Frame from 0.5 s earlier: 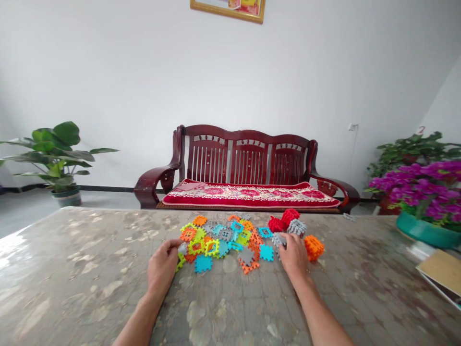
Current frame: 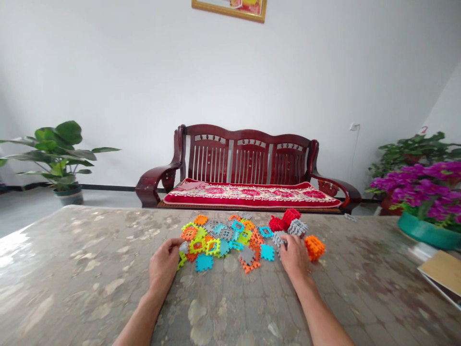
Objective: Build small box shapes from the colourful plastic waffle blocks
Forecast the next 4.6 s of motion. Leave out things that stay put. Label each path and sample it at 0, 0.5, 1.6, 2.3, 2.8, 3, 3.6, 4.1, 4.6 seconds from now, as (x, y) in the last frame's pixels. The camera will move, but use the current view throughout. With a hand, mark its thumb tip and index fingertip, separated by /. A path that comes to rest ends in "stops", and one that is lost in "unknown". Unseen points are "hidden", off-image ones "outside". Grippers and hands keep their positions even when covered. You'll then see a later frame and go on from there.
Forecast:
solid grey waffle tile: (247, 255) (247, 255) (248, 255) (257, 249) (265, 254) (258, 259) (232, 277) stops
right hand: (286, 244)/(281, 239) (284, 244)/(278, 236) (250, 262)/(247, 245) (264, 248)/(258, 240) (269, 246)/(263, 245) (260, 250)/(254, 248) (247, 255)/(239, 248) (228, 242)/(225, 228) (237, 233)/(232, 223)

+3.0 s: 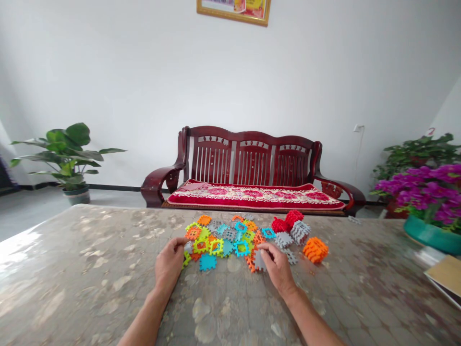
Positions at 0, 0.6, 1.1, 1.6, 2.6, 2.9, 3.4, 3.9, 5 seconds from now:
solid grey waffle tile: (260, 259) (236, 279) stops
solid blue waffle tile: (271, 254) (271, 254) (271, 254) (271, 254) (253, 254) (249, 254) (251, 254) (257, 257) (257, 257)
grey window waffle tile: (230, 235) (230, 235) (228, 235) (235, 232) (225, 255) (229, 258) stops
left hand: (180, 247)/(187, 243) (181, 247)/(187, 243) (181, 246)/(188, 243) (182, 247)/(188, 242) (181, 246)/(183, 238) (183, 247)/(185, 239) (187, 244)/(190, 239) (172, 232)/(165, 228) unknown
right hand: (263, 250)/(257, 249) (250, 256)/(242, 248) (231, 242)/(228, 229) (240, 233)/(235, 224) (236, 250)/(232, 242) (252, 234)/(254, 226) (250, 227)/(251, 221) (244, 228)/(240, 226) (307, 250)/(336, 237)

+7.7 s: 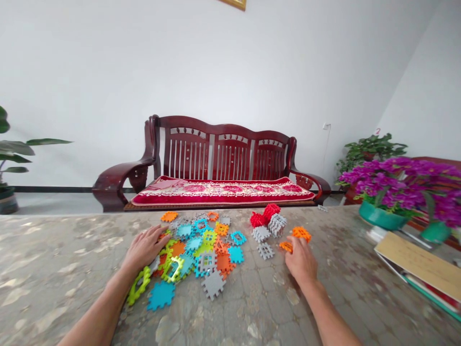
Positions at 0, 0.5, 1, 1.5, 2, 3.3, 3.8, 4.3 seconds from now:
right hand: (291, 250)/(287, 239) (282, 251)/(285, 240) (287, 255)/(285, 244) (288, 257)/(287, 245) (288, 254)/(291, 234) (292, 253)/(291, 236) (303, 232)/(309, 219) (273, 244)/(268, 239)

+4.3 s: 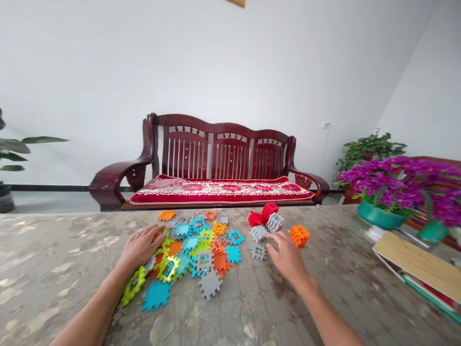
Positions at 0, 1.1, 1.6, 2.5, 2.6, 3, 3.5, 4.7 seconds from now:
grey window waffle tile: (259, 251) (270, 250) stops
right hand: (271, 243)/(266, 238) (276, 243)/(270, 238) (273, 241)/(268, 236) (274, 236)/(271, 232) (273, 236)/(270, 231) (272, 234)/(271, 230) (274, 233)/(273, 232) (270, 231)/(262, 225)

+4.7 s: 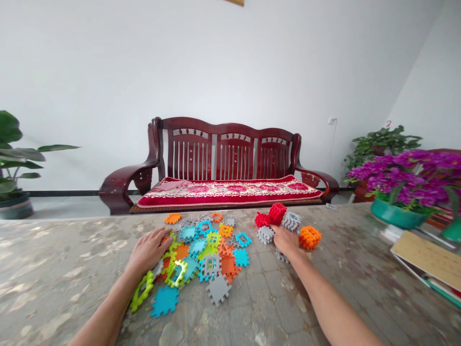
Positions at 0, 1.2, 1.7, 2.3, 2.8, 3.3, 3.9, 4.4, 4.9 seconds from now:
grey waffle piece: (265, 235) (265, 235) (268, 230) (269, 229) (264, 234) (265, 232) (270, 232) (274, 232) (276, 235)
right hand: (279, 233)/(270, 227) (271, 231)/(266, 222) (254, 237)/(252, 234) (254, 235)/(254, 236) (271, 226)/(269, 222) (265, 236)/(272, 224) (273, 238)/(278, 227) (274, 235)/(280, 225) (278, 237)/(283, 225)

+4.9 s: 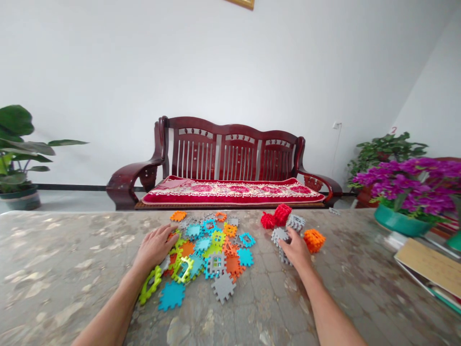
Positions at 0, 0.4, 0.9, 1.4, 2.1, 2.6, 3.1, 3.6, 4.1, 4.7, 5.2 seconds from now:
solid blue waffle tile: (171, 295) (171, 295) (171, 295) (171, 295) (171, 295) (171, 295) (163, 306) (154, 316) (147, 325) (169, 311) (181, 303)
solid blue waffle tile: (245, 257) (245, 257) (245, 257) (245, 257) (267, 259) hidden hidden hidden hidden hidden hidden
lime green frame waffle tile: (151, 284) (151, 284) (151, 284) (151, 284) (151, 284) (151, 284) (151, 284) (148, 304) (144, 327) (167, 313) (181, 303)
solid orange waffle tile: (179, 216) (179, 216) (179, 216) (179, 216) (181, 216) (191, 217) (200, 225) (209, 230) (219, 236) (218, 230) (218, 230)
left hand: (176, 234)/(177, 228) (176, 235)/(177, 228) (176, 235)/(177, 227) (177, 235)/(179, 228) (185, 219)/(185, 215) (201, 224)/(200, 218) (207, 207)/(209, 207) (234, 223)/(233, 217) (226, 246)/(225, 225) (217, 317)/(211, 263) (178, 249)/(175, 240)
right hand: (281, 239)/(286, 227) (283, 239)/(287, 228) (286, 255)/(292, 237) (290, 254)/(281, 244) (265, 255)/(260, 244) (257, 261)/(254, 244) (259, 258)/(255, 244) (260, 256)/(256, 242) (261, 254)/(257, 241) (261, 253)/(257, 242) (262, 250)/(258, 243)

